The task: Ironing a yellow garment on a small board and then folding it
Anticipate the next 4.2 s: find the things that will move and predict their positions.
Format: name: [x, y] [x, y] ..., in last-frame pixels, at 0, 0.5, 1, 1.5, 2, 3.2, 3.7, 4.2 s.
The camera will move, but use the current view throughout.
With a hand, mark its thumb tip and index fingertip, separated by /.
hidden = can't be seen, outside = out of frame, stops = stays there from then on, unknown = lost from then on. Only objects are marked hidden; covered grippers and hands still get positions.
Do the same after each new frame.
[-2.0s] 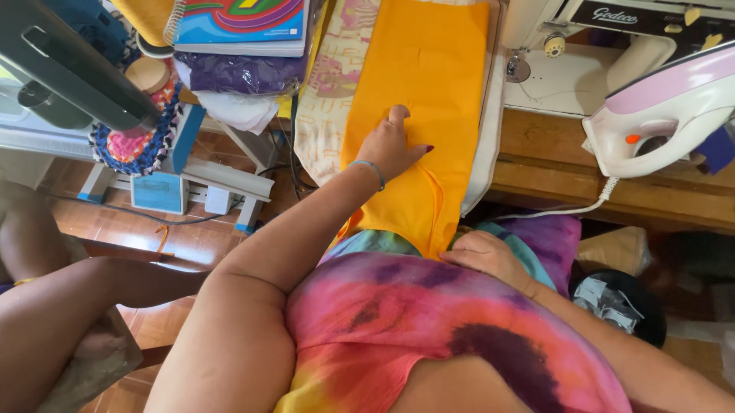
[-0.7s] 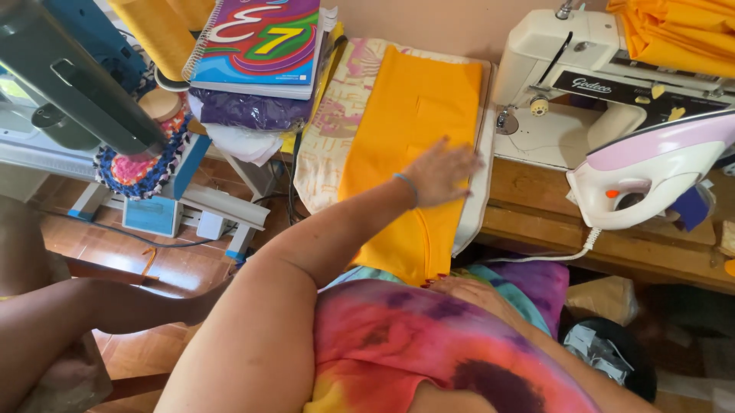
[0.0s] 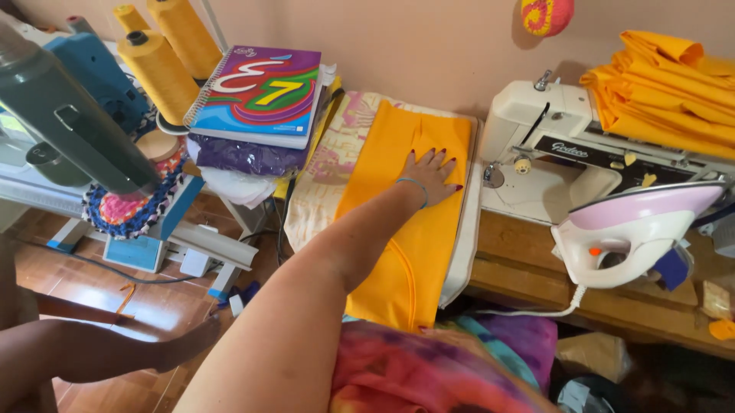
yellow sleeveless shirt: [404, 216] [417, 192] [407, 209] [402, 220] [397, 225] [406, 214] [402, 212] [397, 213]
left hand: [459, 182]/[454, 160] [471, 149]/[468, 131] [434, 252]/[454, 220] [338, 307]/[324, 278] [301, 337]/[297, 318] [312, 332]/[315, 320] [316, 333]/[315, 319] [317, 333]/[315, 328]
right hand: [490, 320]/[478, 303] [474, 271]/[466, 255] [438, 332]/[430, 311] [425, 366]/[423, 353] [423, 363]/[413, 347] [425, 332]/[412, 320] stops

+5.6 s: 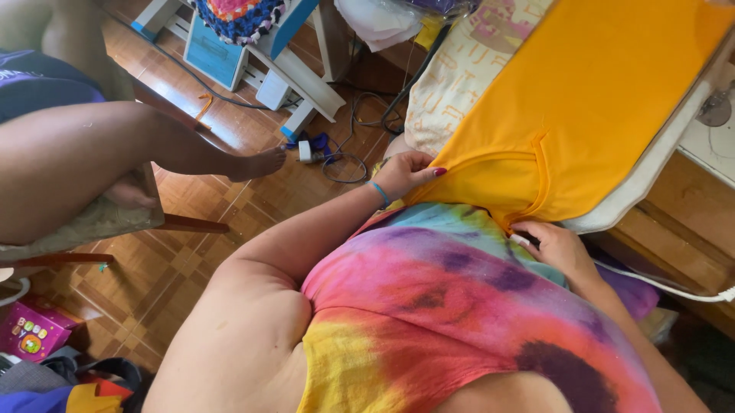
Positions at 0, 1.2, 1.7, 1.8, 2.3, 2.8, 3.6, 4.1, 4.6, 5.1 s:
yellow sleeveless shirt: [580, 103] [579, 95] [582, 94] [588, 92] [583, 82] [581, 84] [669, 46] outside [636, 63] [592, 111]
left hand: [440, 173]/[438, 168] [612, 157]/[639, 123] [616, 156]/[636, 122] [616, 154]/[636, 120] [610, 156]/[637, 118] [607, 154]/[634, 116] [607, 150]/[681, 118] [722, 148]/outside [675, 55]/[715, 39] [574, 11]/[593, 20]
right hand: [516, 242]/[513, 226] [719, 36]/[731, 31] [690, 11]/[714, 9] [704, 4]/outside outside [648, 1]/outside outside unknown

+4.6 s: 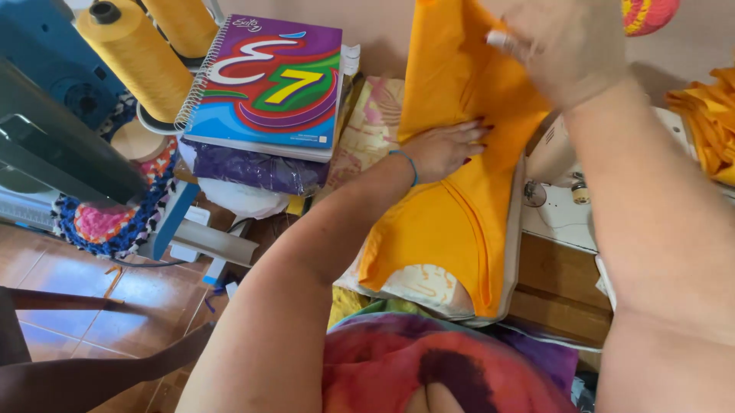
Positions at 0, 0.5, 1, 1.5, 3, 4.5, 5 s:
yellow sleeveless shirt: [454, 166] [436, 210] [435, 215] [437, 213] [435, 215] [430, 247] [431, 248]
left hand: [474, 156]/[492, 142] [400, 138]/[417, 139] [416, 155]/[399, 138] [381, 230]/[372, 190] [382, 195]/[385, 182] [378, 196]/[374, 177] [397, 216]/[389, 198]

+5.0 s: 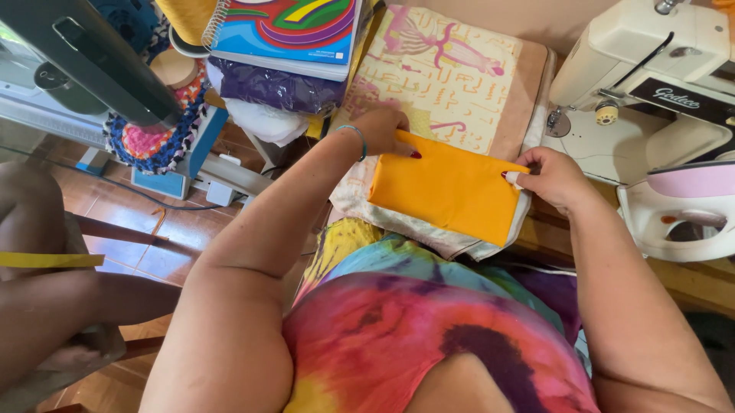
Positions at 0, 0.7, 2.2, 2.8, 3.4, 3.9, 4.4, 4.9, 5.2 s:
yellow sleeveless shirt: [448, 187] [471, 114] [452, 148] [446, 150] [447, 154] [427, 151] [423, 146] [439, 171] [523, 256]
left hand: [415, 153]/[408, 136] [402, 117]/[407, 118] [440, 149]/[420, 107] [442, 148]/[421, 106] [424, 136]/[422, 98] [401, 134]/[386, 111] [408, 122]/[386, 121] [430, 140]/[443, 125] [554, 218]/[567, 204]
right hand: [517, 179]/[515, 167] [528, 171]/[532, 162] [470, 166]/[485, 132] [459, 136]/[466, 108] [517, 150]/[531, 129] [503, 149]/[521, 128] [503, 135]/[509, 135] [549, 197]/[536, 169] [643, 317]/[612, 277]

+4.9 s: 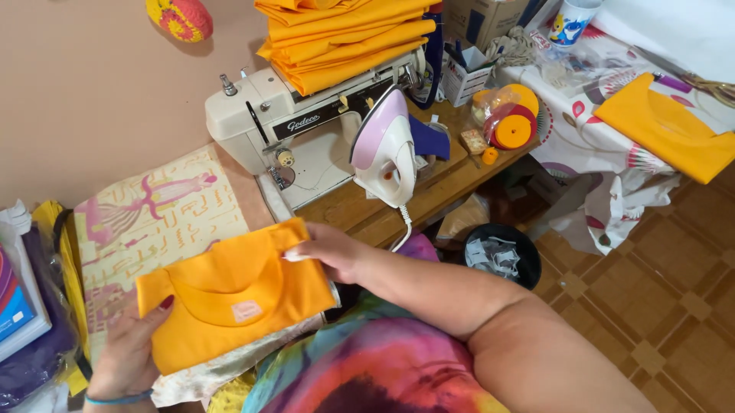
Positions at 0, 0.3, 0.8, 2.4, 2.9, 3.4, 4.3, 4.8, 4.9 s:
yellow sleeveless shirt: [233, 293] [342, 289] [557, 211] [572, 71] stops
folded yellow shirt: [668, 126] [668, 126] [668, 126] outside [729, 144] [711, 141] hidden hidden hidden
yellow sleeveless shirt: [349, 2] [349, 2] [349, 2] [349, 2] [349, 2] [349, 2] [349, 2] [340, 5] outside
left hand: [173, 301]/[181, 274] [294, 277]/[299, 255] [552, 168]/[555, 152] unknown
right hand: [291, 257]/[272, 242] [421, 265]/[390, 255] [640, 204]/[623, 179] [623, 134]/[634, 103] [618, 140]/[645, 113] [611, 118]/[637, 92] [334, 30]/outside [358, 22]/outside outside

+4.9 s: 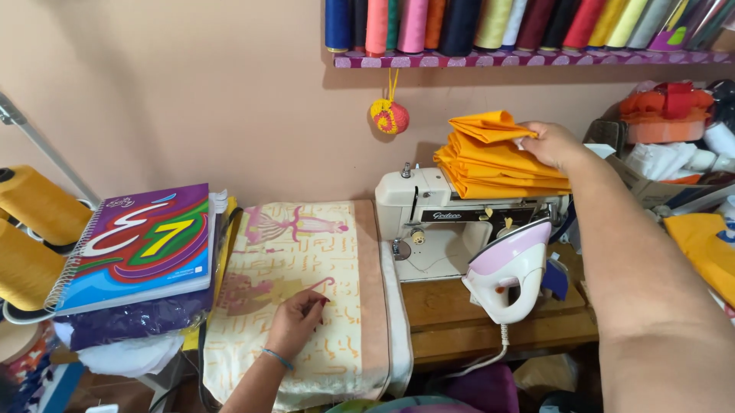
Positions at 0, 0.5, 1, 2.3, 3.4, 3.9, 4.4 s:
yellow sleeveless shirt: [496, 127] [520, 98] [341, 293] [341, 272] [337, 270] [338, 272] [330, 299]
left hand: [321, 303]/[325, 306] [326, 299]/[326, 309] [264, 324]/[264, 297] [346, 291]/[338, 264] [319, 274]/[325, 280] [318, 288]/[324, 288] [247, 348]/[251, 338]
right hand: [518, 138]/[512, 132] [532, 138]/[534, 125] [366, 321]/[348, 289] [391, 317]/[382, 305] [349, 313]/[342, 297] [331, 272]/[336, 259] [379, 290]/[375, 272]

